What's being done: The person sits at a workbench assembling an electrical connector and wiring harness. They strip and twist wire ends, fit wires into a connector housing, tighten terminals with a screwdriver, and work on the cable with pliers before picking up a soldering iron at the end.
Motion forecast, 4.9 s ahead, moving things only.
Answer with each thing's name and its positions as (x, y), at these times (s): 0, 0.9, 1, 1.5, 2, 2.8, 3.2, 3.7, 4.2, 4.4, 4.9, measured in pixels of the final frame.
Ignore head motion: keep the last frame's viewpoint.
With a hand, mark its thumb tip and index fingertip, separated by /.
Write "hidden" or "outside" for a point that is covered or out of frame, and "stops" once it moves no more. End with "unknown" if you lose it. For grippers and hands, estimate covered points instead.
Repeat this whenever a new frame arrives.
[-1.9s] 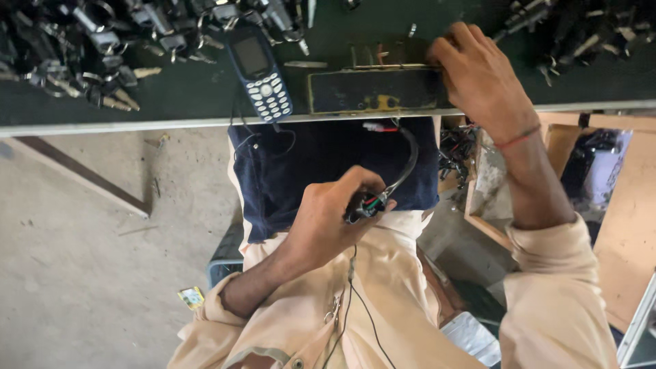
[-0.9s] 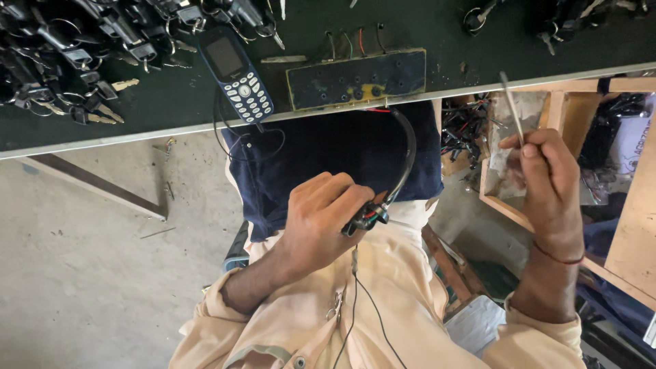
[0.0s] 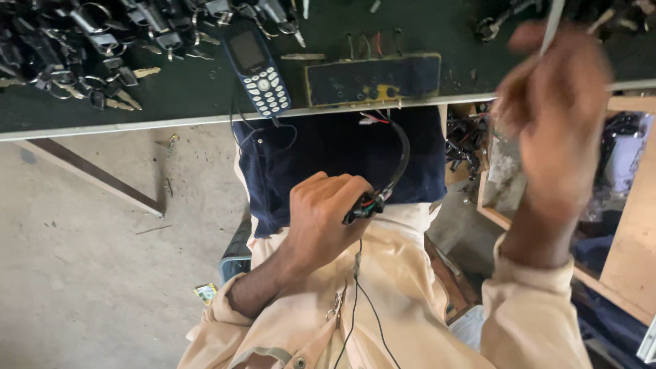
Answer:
black ignition switch with sleeved cable: (369, 204) (363, 192) (362, 193) (354, 189) (347, 198) (341, 195) (341, 204) (340, 204) (332, 188) (328, 195) (336, 207)
thin metal screwdriver: (551, 29) (411, 212) (409, 214) (407, 218) (396, 215) (384, 211) (379, 215) (376, 214) (366, 206) (365, 210) (370, 217)
left hand: (376, 206)/(365, 199) (367, 200)/(354, 193) (365, 201)/(352, 192) (356, 196)/(346, 187) (362, 197)/(341, 198) (355, 191)/(330, 195) (354, 202)/(329, 202) (347, 211)/(332, 199) (329, 204)/(323, 180) (333, 207)/(325, 182) (345, 219)/(335, 201)
right hand: (549, 69)/(521, 70) (457, 247)/(422, 214) (445, 240)/(422, 213) (434, 240)/(407, 215) (428, 241)/(400, 209) (418, 227)/(388, 201) (411, 233)/(382, 208) (401, 221)/(374, 205) (391, 224)/(370, 203) (401, 225)/(370, 202) (397, 221)/(371, 208)

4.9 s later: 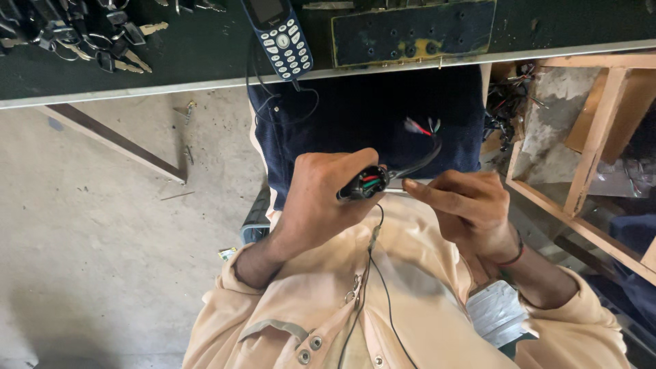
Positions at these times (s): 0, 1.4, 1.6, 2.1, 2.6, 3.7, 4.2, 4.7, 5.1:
thin metal screwdriver: (408, 192) (410, 175) (413, 179) (418, 180) (452, 167) hidden hidden (625, 15) outside
left hand: (379, 193)/(370, 174) (385, 193)/(385, 175) (390, 196)/(385, 179) (410, 193)/(382, 181) (396, 199)/(369, 178) (440, 182)/(458, 152) (418, 190)/(431, 165) (401, 204)/(412, 179) (396, 204)/(404, 183)
right hand: (436, 196)/(410, 182) (417, 176)/(421, 177) (420, 178)/(423, 180) (433, 174)/(431, 177) (483, 164)/(470, 162) (545, 137)/(538, 149) (503, 151)/(499, 149) (616, 41)/(620, 13) outside

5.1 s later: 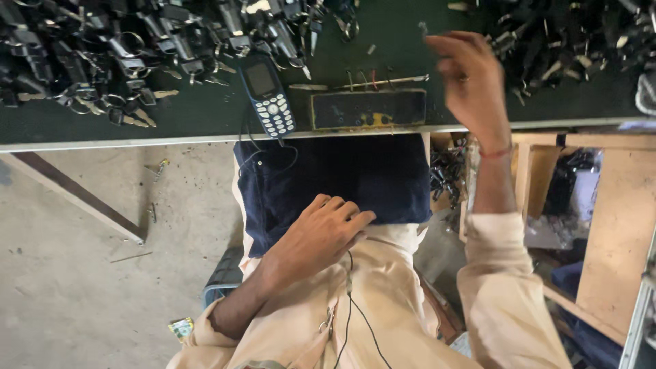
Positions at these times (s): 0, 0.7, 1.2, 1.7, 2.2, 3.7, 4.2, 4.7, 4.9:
thin metal screwdriver: (390, 81) (390, 81) (379, 82) stops
black ignition switch with cable, keys and white connectors: hidden hidden hidden hidden hidden hidden hidden (590, 17) (443, 116)
small black lock barrel with key ring: hidden hidden hidden hidden hidden (536, 5) outside stops
left hand: (361, 236)/(367, 218) (360, 234)/(375, 217) (358, 240)/(378, 224) (364, 247)/(374, 229) (368, 233)/(376, 215) (358, 231)/(377, 213) (374, 229)/(384, 212) (362, 225)/(371, 208) (388, 164)/(385, 116)
right hand: (453, 71)/(435, 50) (440, 82)/(417, 55) (433, 82)/(411, 55) (432, 88)/(412, 57) (416, 162)/(407, 157) (576, 2)/outside unknown

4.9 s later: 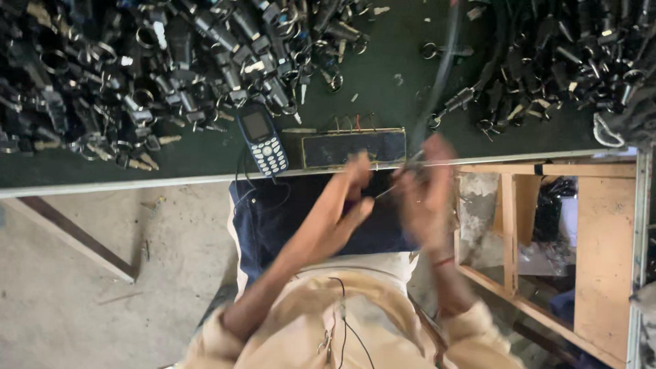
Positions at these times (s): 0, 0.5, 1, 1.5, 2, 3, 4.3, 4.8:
black ignition switch with cable, keys and white connectors: (418, 159) (377, 201) (354, 208) (361, 227) (376, 228) (381, 221) (375, 213) (375, 216)
left hand: (371, 203)/(365, 161) (395, 203)/(402, 197) (354, 196)/(366, 192) (354, 191)/(369, 194) (364, 201)/(368, 206) (367, 186)/(364, 196) (356, 183)/(346, 195) (360, 186)/(347, 199)
right hand: (404, 177)/(427, 143) (426, 183)/(414, 164) (408, 193)/(396, 188) (393, 199)/(383, 185) (391, 198)/(382, 189) (381, 186)/(376, 203) (370, 180)/(363, 178) (371, 179)/(362, 179)

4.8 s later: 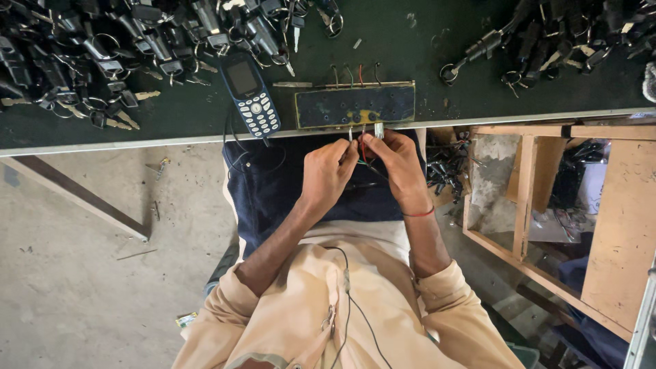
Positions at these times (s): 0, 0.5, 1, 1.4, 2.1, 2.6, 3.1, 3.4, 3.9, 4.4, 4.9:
black ignition switch with cable, keys and white connectors: (373, 178) (373, 175) (373, 178) (369, 178) (364, 186) (361, 172) (346, 160) (337, 173) (353, 191) (381, 187) (407, 184)
left hand: (357, 145)/(343, 160) (347, 140)/(341, 152) (345, 142)/(335, 155) (343, 136)/(337, 152) (343, 130)/(355, 136) (342, 132)/(354, 140) (328, 144)/(335, 151) (324, 158)/(333, 156) (383, 156)/(379, 147) (421, 153)/(398, 152) (357, 141)/(362, 142)
right hand: (370, 137)/(361, 137) (370, 138)/(363, 138) (367, 138)/(361, 137) (367, 134)/(361, 136) (355, 201)/(339, 195) (320, 182)/(317, 169) (347, 198)/(331, 192) (347, 204)/(333, 200) (349, 234)/(328, 220) (342, 235)/(327, 225) (368, 220)/(363, 205)

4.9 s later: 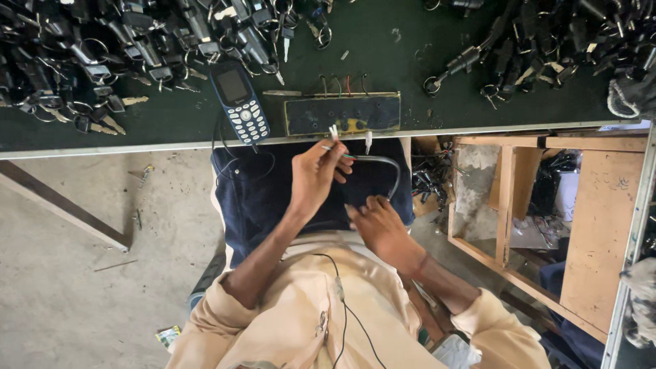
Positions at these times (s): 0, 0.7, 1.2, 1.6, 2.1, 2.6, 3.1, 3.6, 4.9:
black ignition switch with cable, keys and white connectors: (392, 190) (381, 212) (380, 227) (409, 223) (423, 211) (425, 218) (431, 210) (397, 229) (416, 223)
left hand: (343, 148)/(348, 149) (348, 153)/(346, 165) (348, 144)/(352, 144) (341, 149)/(339, 152) (341, 153)/(337, 162) (334, 141)/(333, 151) (334, 143)/(322, 159) (335, 139)/(332, 161) (401, 228)/(412, 203)
right hand: (354, 226)/(349, 211) (386, 189)/(384, 167) (361, 247)/(362, 234) (407, 230)/(400, 202) (428, 217)/(423, 189) (414, 226)/(428, 203) (429, 217)/(437, 197) (421, 229)/(419, 214) (418, 233)/(421, 211)

